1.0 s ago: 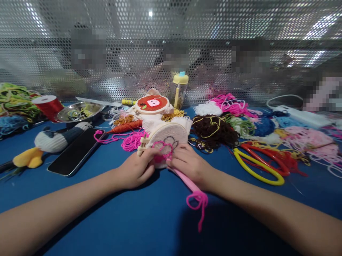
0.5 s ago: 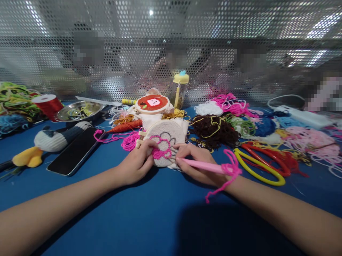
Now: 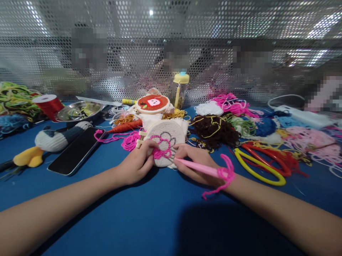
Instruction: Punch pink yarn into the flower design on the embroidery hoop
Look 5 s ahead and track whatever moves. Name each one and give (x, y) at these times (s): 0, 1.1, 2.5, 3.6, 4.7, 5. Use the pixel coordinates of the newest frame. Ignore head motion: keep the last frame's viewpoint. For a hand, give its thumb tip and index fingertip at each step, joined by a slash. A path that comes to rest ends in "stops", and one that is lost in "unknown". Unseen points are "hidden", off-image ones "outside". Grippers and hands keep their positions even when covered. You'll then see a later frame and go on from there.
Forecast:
pink punch needle: (199, 168) (176, 150) (180, 148) (187, 150) hidden hidden
pink yarn strand: (225, 176) (190, 154) (221, 136) (220, 171) (200, 167) (199, 166)
left hand: (151, 155)/(158, 149) (150, 147)/(151, 135) (150, 149)/(150, 137) (206, 156)/(202, 156) (200, 156)/(198, 156) (201, 156)/(199, 155)
right hand: (175, 161)/(177, 163) (175, 153)/(175, 146) (256, 93)/(239, 105) unknown

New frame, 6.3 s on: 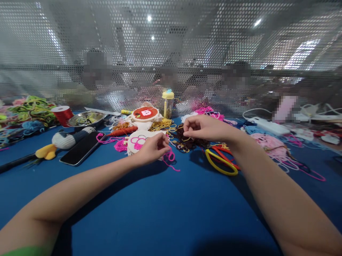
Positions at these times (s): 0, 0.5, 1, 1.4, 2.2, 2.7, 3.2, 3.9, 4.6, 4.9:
pink yarn strand: (170, 156) (172, 150) (173, 147) (172, 147) (172, 138) (170, 148) (173, 144) (175, 146) (170, 143) (167, 141)
left hand: (170, 149)/(167, 144) (170, 145)/(167, 143) (171, 142)/(168, 140) (170, 141)/(168, 141) (167, 144)/(167, 143) (168, 144)/(168, 144) (167, 145)/(167, 143) (168, 145)/(166, 143) (169, 142)/(165, 140) (167, 139)/(164, 140)
right hand: (184, 136)/(187, 136) (175, 148)/(174, 146) (173, 140)/(172, 142) (175, 138)/(174, 140) (181, 128)/(181, 129) (181, 135)/(176, 130) (176, 139)/(178, 143) (183, 134)/(181, 137) (169, 139)/(169, 138) (169, 136)/(168, 137)

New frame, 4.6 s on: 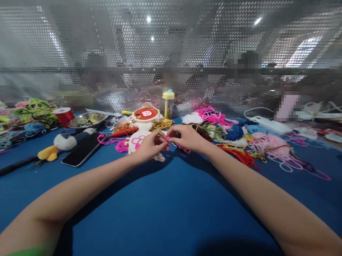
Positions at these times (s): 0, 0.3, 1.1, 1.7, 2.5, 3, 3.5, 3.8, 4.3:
pink yarn strand: (171, 143) (168, 141) (167, 144) (166, 143) (167, 141) (177, 163) (174, 157) (178, 153) (180, 130)
left hand: (170, 143)/(166, 140) (168, 140)/(165, 141) (166, 141)/(165, 142) (164, 140)/(164, 143) (163, 142)/(163, 144) (165, 141)/(164, 143) (169, 140)/(167, 142) (172, 146)/(170, 145) (171, 145)/(169, 148)
right hand: (170, 139)/(170, 139) (170, 136)/(169, 137) (168, 140)/(167, 141) (169, 139)/(166, 139) (167, 131)/(167, 140) (209, 99)/(202, 127) (170, 142)/(168, 141) (173, 134)/(171, 134) (184, 116)/(186, 117)

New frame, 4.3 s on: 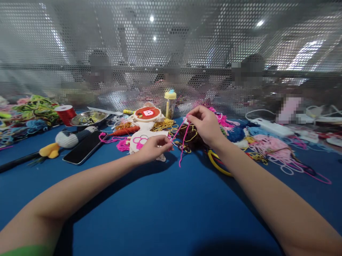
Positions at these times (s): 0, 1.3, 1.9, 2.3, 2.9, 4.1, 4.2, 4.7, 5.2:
embroidery hoop with flower design: (144, 142) (145, 142) (152, 140) (147, 153) (145, 149) (145, 149) stops
pink punch needle: hidden (156, 148) (163, 161) (164, 173) (168, 162) (168, 176) (168, 177) (165, 175) (172, 162)
pink yarn strand: (183, 131) (188, 158) (186, 159) (187, 166) (182, 156) (184, 165) (185, 165) (181, 165) (173, 153)
left hand: (173, 145)/(171, 148) (140, 141)/(138, 136) (142, 142)/(154, 128) (141, 148)/(144, 141) (141, 156)/(144, 148) (141, 159)/(142, 148) (141, 160)/(143, 148) (138, 150)/(137, 153) (134, 148)/(137, 145)
right hand: (187, 116)/(189, 117) (151, 153)/(149, 146) (154, 155)/(153, 154) (150, 166)/(149, 166) (154, 163)/(153, 164) (151, 167)/(152, 168) (151, 167)/(151, 167) (151, 164)/(147, 164) (155, 161)/(154, 161)

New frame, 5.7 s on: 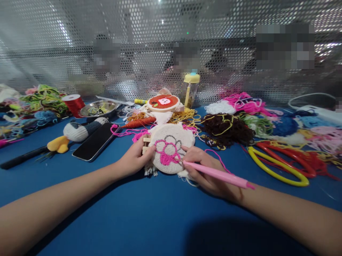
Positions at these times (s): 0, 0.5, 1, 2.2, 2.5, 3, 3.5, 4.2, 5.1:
embroidery hoop with flower design: (169, 149) (172, 151) (175, 150) (177, 150) (174, 153) (169, 153) (168, 153) (168, 150) (169, 150)
pink punch needle: (215, 174) (209, 191) (212, 191) (207, 178) (208, 184) (214, 167) (224, 166) (209, 191) (216, 168)
pink yarn strand: (220, 159) (237, 183) (243, 195) (236, 180) (238, 181) (249, 177) (264, 176) (241, 196) (252, 184)
left hand: (156, 146)/(158, 140) (158, 153)/(160, 150) (160, 164)/(162, 156) (165, 166)/(167, 156) (159, 147)/(160, 149) (155, 145)/(158, 137) (156, 146)/(159, 133) (156, 148)/(156, 128) (156, 147)/(156, 129)
right hand: (186, 167)/(185, 167) (180, 172)/(185, 176) (182, 170)/(188, 174) (180, 167)/(179, 164) (182, 168)/(182, 169) (187, 166)/(188, 167) (191, 164)/(191, 163) (178, 172)/(187, 174) (187, 161)/(188, 162)

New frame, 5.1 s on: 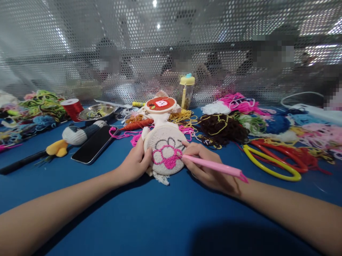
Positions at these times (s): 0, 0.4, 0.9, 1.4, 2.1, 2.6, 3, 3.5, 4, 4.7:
embroidery hoop with flower design: (166, 150) (166, 150) (166, 150) (169, 152) (167, 150) (167, 151) (168, 151) (167, 151) (171, 152) (173, 152)
pink punch needle: (211, 165) (218, 164) (208, 171) (199, 180) (221, 163) (208, 189) (215, 185) (219, 169) (219, 182) (207, 185)
pink yarn strand: (244, 178) (255, 177) (236, 181) (232, 187) (259, 177) (238, 196) (240, 193) (256, 189) (248, 187) (239, 188)
left hand: (154, 148)/(154, 130) (154, 147)/(153, 130) (154, 149)/(154, 131) (156, 156)/(157, 142) (155, 148)/(154, 131) (155, 152)/(155, 131) (155, 153)/(156, 133) (154, 150)/(155, 131) (158, 159)/(160, 144) (161, 162)/(161, 150)
right hand: (183, 160)/(184, 161) (187, 158)/(190, 158) (184, 161)/(186, 167) (181, 162)/(179, 161) (189, 155)/(191, 158) (179, 165)/(185, 170) (184, 161)/(191, 172) (188, 158)/(190, 164) (185, 161)/(197, 168) (186, 160)/(183, 161)

